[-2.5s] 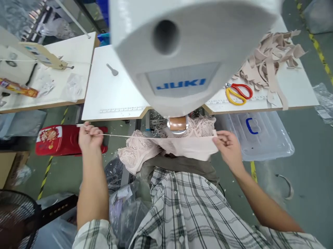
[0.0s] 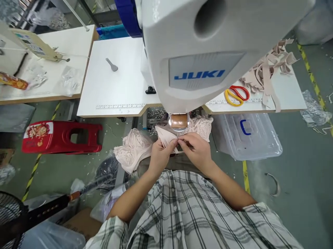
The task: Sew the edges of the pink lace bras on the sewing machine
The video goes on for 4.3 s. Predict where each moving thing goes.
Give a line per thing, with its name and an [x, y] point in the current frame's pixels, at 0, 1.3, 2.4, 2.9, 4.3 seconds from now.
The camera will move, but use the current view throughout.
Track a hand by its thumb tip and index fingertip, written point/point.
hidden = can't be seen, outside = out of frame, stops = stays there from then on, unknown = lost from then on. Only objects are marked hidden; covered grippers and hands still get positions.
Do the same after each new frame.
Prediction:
pink lace bra: [168, 137] [175, 138] [181, 138] [169, 137] [166, 123]
left hand: [178, 140]/[176, 142] [182, 145]/[180, 149] [190, 141]/[182, 142] [162, 159]/[157, 123] [177, 135]/[185, 121]
right hand: [180, 140]/[176, 141] [189, 144]/[191, 142] [190, 143]/[188, 146] [188, 130]/[190, 133] [192, 121]/[182, 124]

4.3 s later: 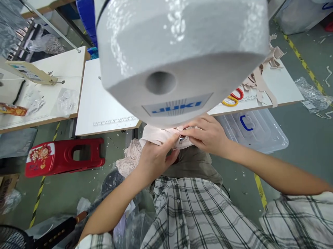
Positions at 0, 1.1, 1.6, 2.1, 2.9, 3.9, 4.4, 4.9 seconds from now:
pink lace bra: [161, 136] [160, 136] [161, 138] [162, 140] [181, 150] [180, 154] [185, 151] [170, 152]
red and yellow scissors: [233, 98] [233, 98] [233, 98] [233, 98] [233, 98] [233, 98] [233, 98] [223, 129]
left hand: [174, 148]/[180, 132] [176, 142]/[175, 130] [178, 142]/[175, 129] [179, 144]/[176, 129] [202, 170]/[191, 151] [182, 151]/[182, 160] [179, 146]/[175, 157] [173, 147]/[175, 156]

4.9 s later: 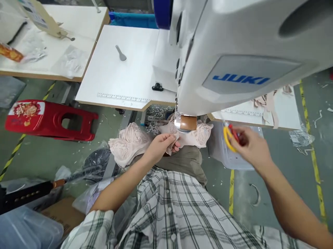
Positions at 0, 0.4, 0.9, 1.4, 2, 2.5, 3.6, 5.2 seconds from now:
pink lace bra: [175, 140] [177, 141] [175, 143] [170, 142] [174, 140] [173, 140] [174, 128] [173, 124]
red and yellow scissors: [229, 133] [197, 154] [204, 159] [191, 154] [212, 151] [238, 104] stops
left hand: [181, 135]/[178, 145] [180, 138]/[178, 148] [173, 136]/[168, 145] [174, 136]/[169, 145] [171, 133]/[165, 143] [183, 149]/[185, 155] [188, 144]/[186, 130] [182, 137]/[185, 120]
right hand: [227, 136]/[227, 130] [199, 160]/[198, 151] [202, 163]/[200, 154] [190, 159]/[189, 148] [207, 150]/[206, 143] [192, 148]/[188, 146] [199, 111]/[196, 110] [192, 101]/[194, 106]

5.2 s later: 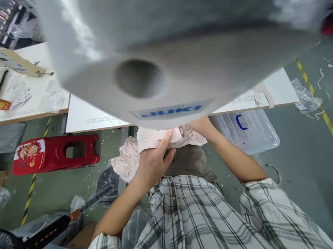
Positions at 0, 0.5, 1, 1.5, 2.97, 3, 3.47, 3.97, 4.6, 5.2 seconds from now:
pink lace bra: [159, 138] [151, 137] [152, 136] [155, 133] [190, 151] [192, 150] [229, 152] [196, 123] [186, 126] [186, 126]
pink lace bra: [126, 159] [126, 159] [126, 159] [126, 159] [126, 159] [126, 159] [126, 159] [126, 159] [134, 156] [151, 181]
left hand: [171, 148]/[170, 131] [171, 150]/[170, 133] [177, 148]/[177, 131] [182, 152]/[163, 128] [162, 192]/[161, 193] [161, 193]/[159, 190] [161, 166]/[161, 156] [155, 151]/[154, 143] [135, 172]/[130, 153] [150, 175]/[149, 187]
right hand: [171, 110]/[175, 113] [182, 112]/[183, 114] [188, 124]/[187, 126] [186, 130]/[186, 129] [176, 191]/[179, 191] [174, 189]/[178, 189] unknown

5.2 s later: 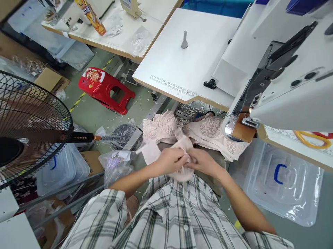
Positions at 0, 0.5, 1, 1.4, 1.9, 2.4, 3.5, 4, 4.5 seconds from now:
pink lace bra: [177, 156] [249, 186] [242, 172] [247, 172] [262, 165] [235, 146] [234, 149] stops
pink fabric strap: hidden hidden outside [311, 156] [294, 157] [252, 134] hidden hidden hidden
left hand: [183, 151]/[175, 159] [252, 168]/[240, 164] [251, 162]/[245, 159] [268, 166]/[257, 167] [278, 168]/[271, 171] [238, 135]/[244, 127] [252, 133]/[248, 137] [251, 133]/[250, 135] [248, 134]/[250, 134]
right hand: [183, 165]/[186, 160] outside outside [332, 150]/[316, 161] [309, 150]/[286, 150] [273, 119]/[272, 123] unknown

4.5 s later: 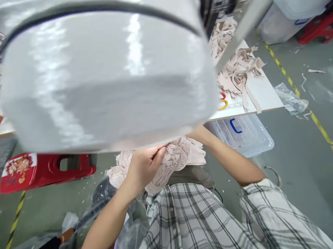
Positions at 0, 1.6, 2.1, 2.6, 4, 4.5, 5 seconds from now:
pink lace bra: [171, 159] [176, 151] [177, 152] [171, 153] [167, 154] [308, 220] [176, 172]
left hand: [163, 148]/[168, 144] [178, 157]/[173, 143] [175, 154]/[173, 142] [169, 154]/[166, 142] [149, 146]/[151, 144] [281, 247]/[266, 247] [144, 167]/[146, 166]

